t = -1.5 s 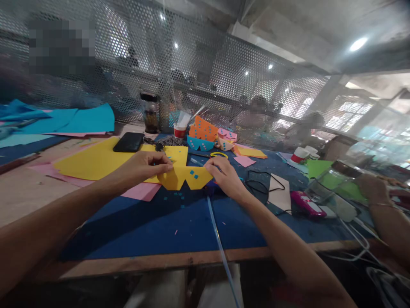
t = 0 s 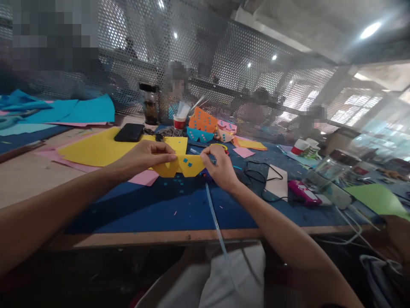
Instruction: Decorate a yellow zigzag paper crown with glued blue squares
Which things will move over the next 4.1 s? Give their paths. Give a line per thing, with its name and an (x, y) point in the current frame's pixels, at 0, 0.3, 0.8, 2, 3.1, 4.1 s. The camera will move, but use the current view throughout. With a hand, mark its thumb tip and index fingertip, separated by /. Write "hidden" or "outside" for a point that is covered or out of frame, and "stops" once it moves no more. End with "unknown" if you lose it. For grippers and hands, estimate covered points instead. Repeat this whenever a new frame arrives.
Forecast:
yellow zigzag paper crown: (179, 165) (175, 162) (173, 156) (179, 145) (182, 150) (182, 151)
dark blue hot glue gun: (207, 175) (207, 175) (209, 174) (228, 159) (211, 165) (210, 167)
left hand: (179, 157)/(174, 161) (177, 154)/(170, 158) (172, 146)/(167, 152) (178, 140)/(174, 145) (179, 145)/(176, 149) (179, 146)/(175, 149)
right hand: (203, 154)/(203, 159) (206, 149)/(204, 148) (223, 182)/(213, 171) (223, 169)/(223, 166) (206, 170)/(217, 175) (206, 171)/(215, 177)

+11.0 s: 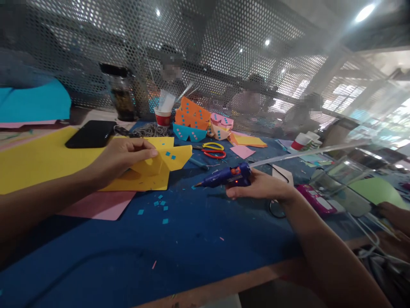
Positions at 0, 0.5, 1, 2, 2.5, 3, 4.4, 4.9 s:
yellow zigzag paper crown: hidden (165, 159) (165, 159) (166, 162) (167, 163) (167, 164) (167, 164) (157, 148)
dark blue hot glue gun: (227, 177) (216, 172) (212, 180) (207, 186) (206, 187) (206, 187) (206, 187) (215, 171)
right hand: (225, 198)/(229, 192) (206, 187)/(211, 188) (204, 189)/(213, 189) (212, 194)/(208, 188) (212, 192)/(207, 187) (210, 191)/(207, 187) (210, 192)/(208, 187) (220, 186)/(214, 175)

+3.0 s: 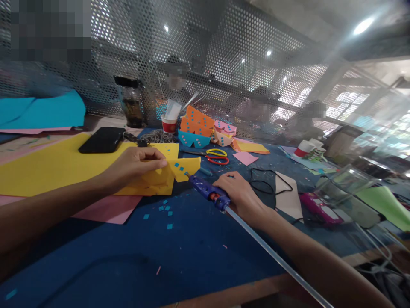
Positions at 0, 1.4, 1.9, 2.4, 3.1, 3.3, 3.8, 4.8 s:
yellow zigzag paper crown: (173, 169) (173, 170) (163, 154) (167, 155) (174, 166) (176, 169) stops
dark blue hot glue gun: (211, 193) (210, 193) (219, 178) (206, 202) stops
left hand: (167, 163)/(163, 166) (169, 164)/(164, 167) (161, 150)/(158, 155) (162, 150)/(159, 156) (172, 163)/(164, 165) (173, 164)/(166, 166) stops
right hand: (214, 198)/(211, 193) (214, 198)/(212, 193) (224, 192)/(218, 181) (218, 209)/(209, 195) (190, 176)/(189, 164) (191, 179)/(189, 166) stops

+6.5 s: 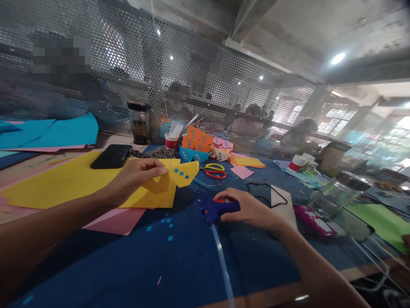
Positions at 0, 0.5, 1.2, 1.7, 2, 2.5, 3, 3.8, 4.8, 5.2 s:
yellow zigzag paper crown: (171, 174) (171, 175) (174, 180) stops
dark blue hot glue gun: (212, 209) (215, 203) (218, 193) (215, 195) stops
left hand: (169, 169)/(165, 174) (169, 171)/(164, 175) (170, 176)/(165, 178) stops

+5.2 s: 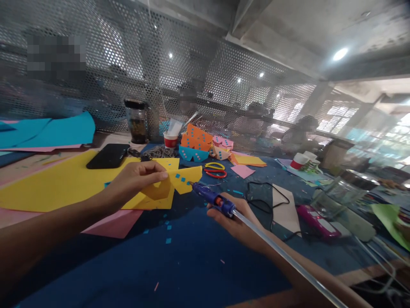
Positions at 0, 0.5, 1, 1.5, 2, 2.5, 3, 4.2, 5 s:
yellow zigzag paper crown: (173, 181) (173, 180) (172, 179) (172, 178) (173, 179) (173, 179) (173, 179) (179, 195) (189, 190)
dark blue hot glue gun: (215, 199) (214, 199) (214, 200) (215, 199) (215, 200) (216, 199) (214, 199) (223, 164) (228, 170)
left hand: (169, 177)/(164, 178) (171, 178)/(165, 179) (171, 176)/(164, 178) (170, 175)/(163, 177) (172, 175)/(164, 178) (171, 176)/(165, 178) (171, 176)/(164, 178) (180, 187)/(173, 193) (171, 180)/(170, 174)
right hand: (207, 212)/(212, 211) (206, 213)/(211, 211) (207, 213)/(211, 211) (208, 213)/(211, 212) (207, 213)/(210, 211) (208, 211)/(211, 209) (207, 212)/(212, 210) (208, 173)/(210, 171) (216, 178)/(217, 175)

